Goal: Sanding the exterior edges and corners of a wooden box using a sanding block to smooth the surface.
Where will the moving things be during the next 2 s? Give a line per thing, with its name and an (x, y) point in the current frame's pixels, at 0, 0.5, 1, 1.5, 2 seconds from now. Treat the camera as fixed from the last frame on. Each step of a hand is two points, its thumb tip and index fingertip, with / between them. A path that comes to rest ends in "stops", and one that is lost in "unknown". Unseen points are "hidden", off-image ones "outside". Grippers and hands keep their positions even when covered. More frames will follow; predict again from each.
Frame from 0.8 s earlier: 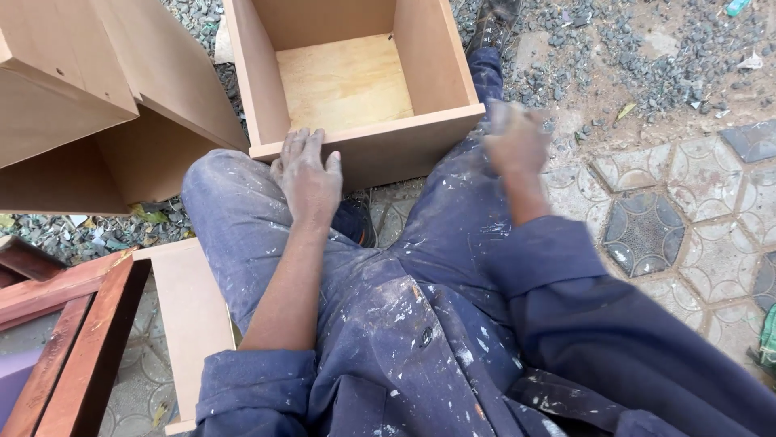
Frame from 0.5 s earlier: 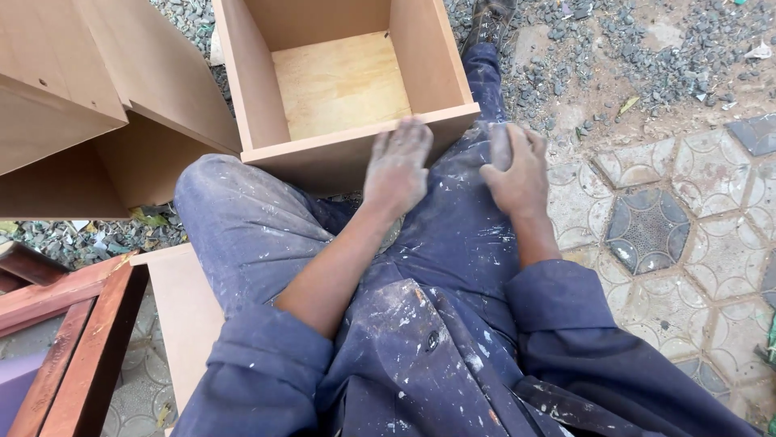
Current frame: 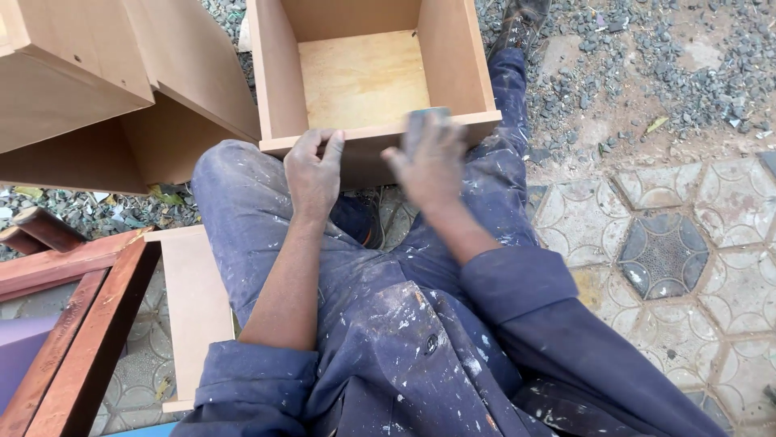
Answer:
grey sanding block: (423, 130) (506, 119) (496, 123) (376, 141) (391, 138)
left hand: (342, 137)/(341, 138) (362, 147)/(364, 140) (353, 148)/(360, 139) (333, 138)/(340, 127) (342, 139)/(348, 129)
right hand: (391, 160)/(420, 118) (472, 137)/(525, 99) (457, 139)/(517, 105) (360, 165)/(378, 117) (366, 158)/(400, 113)

